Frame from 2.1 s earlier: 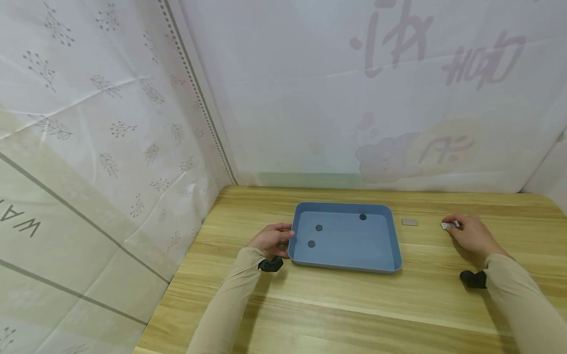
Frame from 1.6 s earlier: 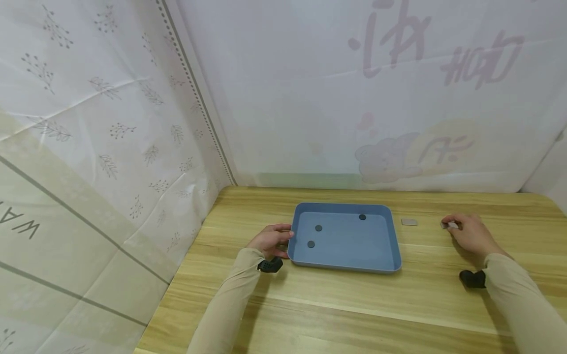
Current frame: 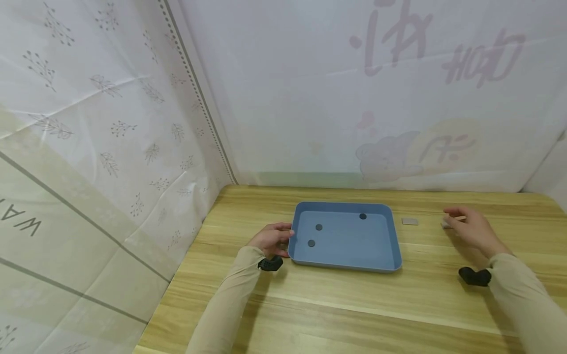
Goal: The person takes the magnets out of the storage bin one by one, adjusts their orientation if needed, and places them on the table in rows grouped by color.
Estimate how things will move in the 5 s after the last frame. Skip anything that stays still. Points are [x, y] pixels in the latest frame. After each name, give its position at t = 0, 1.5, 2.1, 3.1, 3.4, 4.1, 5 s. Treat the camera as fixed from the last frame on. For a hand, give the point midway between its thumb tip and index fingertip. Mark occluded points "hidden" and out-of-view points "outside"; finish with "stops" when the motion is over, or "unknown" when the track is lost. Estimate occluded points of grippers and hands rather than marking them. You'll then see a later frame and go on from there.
right hand: [439, 213] [352, 219] [324, 230] [306, 242] [305, 245] stops

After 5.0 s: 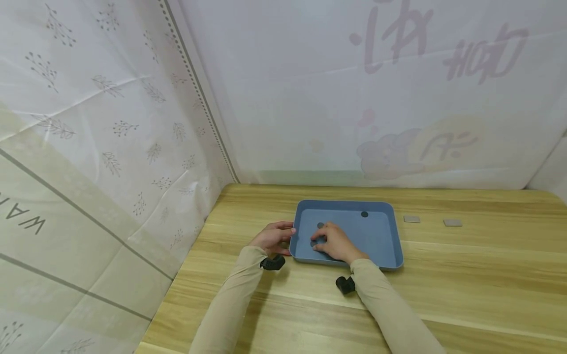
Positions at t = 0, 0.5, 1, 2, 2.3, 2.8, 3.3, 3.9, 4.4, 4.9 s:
dark round magnet: [314, 242] [315, 242] [315, 243] [316, 244] [316, 244] [318, 238] [321, 232] [324, 227] [328, 225] [337, 223]
right hand: [305, 246] [306, 247] [305, 248] [308, 249] [308, 248] [310, 241] [312, 234] [316, 228] [321, 227] [327, 225]

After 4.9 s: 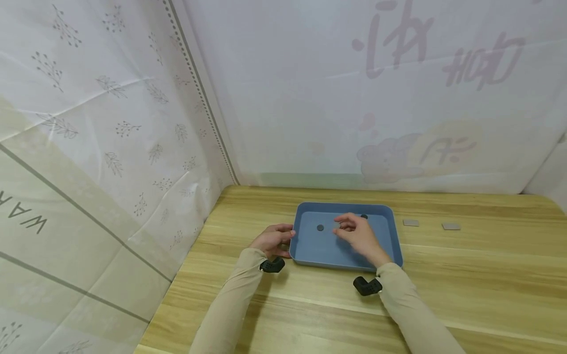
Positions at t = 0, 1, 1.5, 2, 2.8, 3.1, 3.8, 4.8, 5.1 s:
dark round magnet: [337, 225] [358, 223] [370, 222] [380, 223] [398, 225] [406, 226] [414, 228] [410, 236] [408, 236]
right hand: [327, 227] [350, 223] [361, 223] [371, 224] [390, 225] [398, 226] [407, 228] [403, 236] [400, 238]

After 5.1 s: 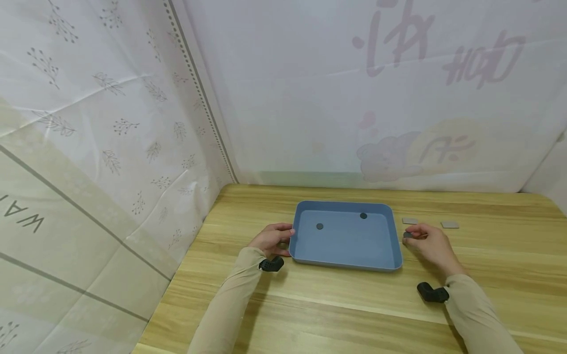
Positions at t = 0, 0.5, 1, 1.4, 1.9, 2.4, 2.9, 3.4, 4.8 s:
right hand: [399, 236] [399, 236] [399, 237] [399, 236] [399, 236] [400, 236] [399, 237] [400, 231] [357, 218]

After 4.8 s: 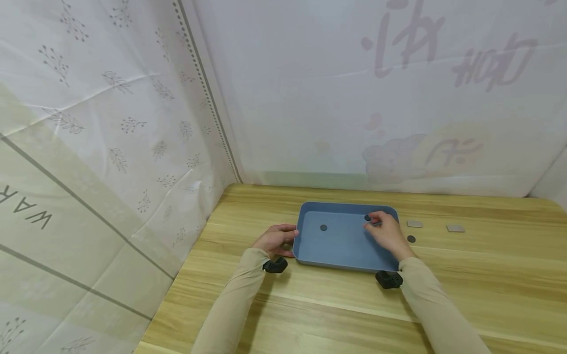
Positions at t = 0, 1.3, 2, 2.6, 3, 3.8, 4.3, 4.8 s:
dark round magnet: [368, 217] [366, 220] [364, 225] stops
right hand: [361, 220] [357, 224] [356, 227] stops

